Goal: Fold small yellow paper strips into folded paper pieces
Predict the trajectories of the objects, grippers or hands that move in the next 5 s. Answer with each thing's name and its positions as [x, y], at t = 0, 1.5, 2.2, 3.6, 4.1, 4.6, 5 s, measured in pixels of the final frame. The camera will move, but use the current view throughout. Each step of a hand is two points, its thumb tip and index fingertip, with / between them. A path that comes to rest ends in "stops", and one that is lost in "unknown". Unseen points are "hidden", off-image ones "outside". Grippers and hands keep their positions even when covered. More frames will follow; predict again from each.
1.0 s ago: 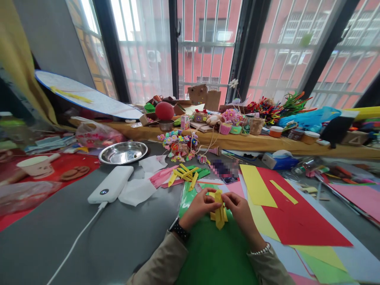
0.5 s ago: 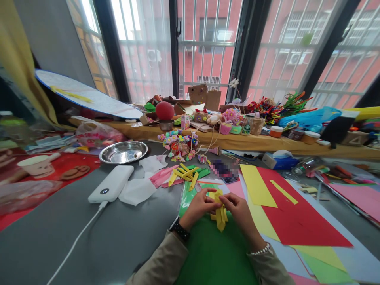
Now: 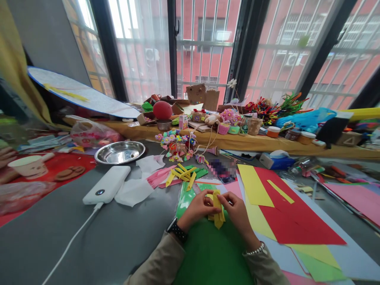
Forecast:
small yellow paper strip: [218, 208] [213, 203] [211, 199] [218, 193] [219, 197] [217, 197] [216, 198]
left hand: [222, 212]/[216, 195] [216, 200]/[210, 188] [213, 194]/[206, 186] [222, 207]/[216, 188] [214, 197]/[217, 192] [211, 195]/[213, 195] [215, 197]/[216, 197]
right hand: [220, 195]/[220, 202] [216, 202]/[214, 205] [215, 202]/[212, 207] [220, 197]/[220, 202] [229, 190]/[232, 181] [224, 196]/[221, 196] [222, 199]/[220, 198]

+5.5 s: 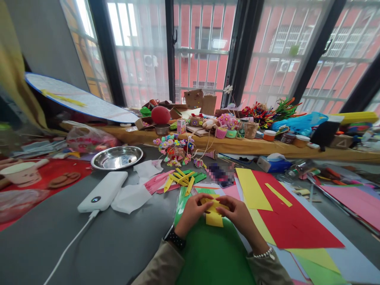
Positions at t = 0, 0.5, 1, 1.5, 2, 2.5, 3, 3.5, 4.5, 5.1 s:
right hand: [218, 209]/[216, 201] [219, 206]/[216, 203] [219, 205]/[216, 203] [218, 206]/[216, 203] [218, 206]/[216, 204] [217, 205]/[216, 205] [217, 206]/[217, 206] [217, 206]/[216, 208] [220, 202]/[219, 206] [225, 198]/[222, 202]

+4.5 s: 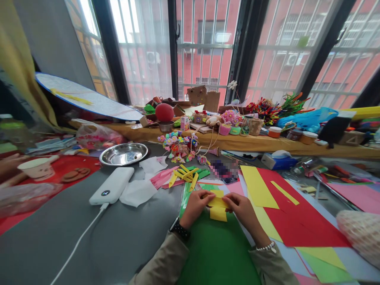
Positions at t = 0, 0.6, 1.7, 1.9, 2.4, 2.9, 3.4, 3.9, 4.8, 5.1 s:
small yellow paper strip: [218, 202] [221, 199] [219, 199] [220, 200] [219, 201] [219, 202] [219, 201] [218, 202] [219, 194] [220, 198]
right hand: [224, 197]/[223, 201] [229, 193]/[226, 197] [228, 194]/[226, 196] [227, 194]/[225, 196] [226, 196]/[224, 199] [224, 198]/[222, 201] [223, 198]/[222, 201] [224, 196]/[224, 202] [223, 197]/[223, 200] [226, 193]/[225, 192]

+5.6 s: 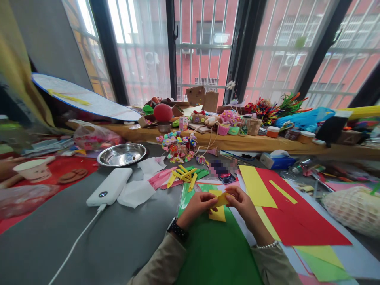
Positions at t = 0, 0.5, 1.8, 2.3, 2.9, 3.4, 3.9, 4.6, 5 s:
small yellow paper strip: [220, 200] [219, 201] [218, 199] [213, 197] [220, 210] [214, 200] [213, 202] [212, 200] [211, 198]
left hand: [219, 200]/[220, 201] [216, 197]/[216, 197] [216, 196]/[215, 194] [213, 193]/[209, 189] [221, 204]/[214, 194] [217, 198]/[209, 189] [217, 198]/[209, 188] [215, 196]/[207, 186] [212, 193]/[203, 185]
right hand: [226, 196]/[226, 191] [226, 197]/[222, 198] [224, 197]/[222, 198] [217, 200]/[215, 202] [221, 197]/[218, 203] [220, 198]/[218, 202] [217, 205]/[215, 209] [215, 205]/[214, 210] [215, 204]/[213, 207]

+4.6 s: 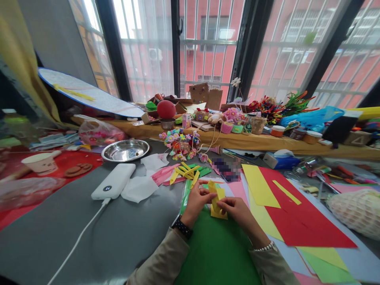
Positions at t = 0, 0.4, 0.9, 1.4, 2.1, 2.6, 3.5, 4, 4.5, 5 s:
small yellow paper strip: [214, 198] [213, 196] [210, 191] [211, 193] [213, 193] [213, 195] [222, 208] [221, 207] [222, 209] [219, 203]
left hand: [217, 194]/[209, 184] [214, 190]/[206, 182] [213, 188]/[204, 181] [217, 192]/[208, 184] [218, 194]/[210, 183] [219, 195]/[211, 184] [224, 205]/[218, 189] [224, 204]/[218, 189] [223, 204]/[219, 190] [222, 200]/[214, 188]
right hand: [218, 203]/[216, 207] [218, 202]/[215, 204] [221, 200]/[217, 198] [221, 199]/[219, 199] [221, 198]/[218, 202] [220, 199]/[218, 204] [222, 196]/[221, 202] stops

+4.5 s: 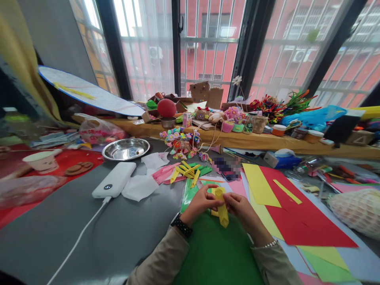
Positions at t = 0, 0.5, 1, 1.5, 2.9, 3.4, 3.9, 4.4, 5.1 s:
small yellow paper strip: [222, 207] [219, 202] [218, 198] [215, 196] stops
left hand: [224, 203]/[219, 189] [222, 198]/[215, 187] [219, 193]/[211, 184] [216, 189]/[207, 181] [214, 187]/[214, 189] [214, 187]/[213, 189] [219, 193]/[220, 192] [218, 192]/[219, 194] [220, 194]/[221, 196]
right hand: [224, 195]/[223, 202] [222, 194]/[224, 201] [221, 197]/[222, 203] [221, 197]/[219, 201] [221, 196]/[220, 202] [222, 196]/[221, 205] [224, 194]/[221, 201] [225, 194]/[223, 194] [223, 196]/[222, 198]

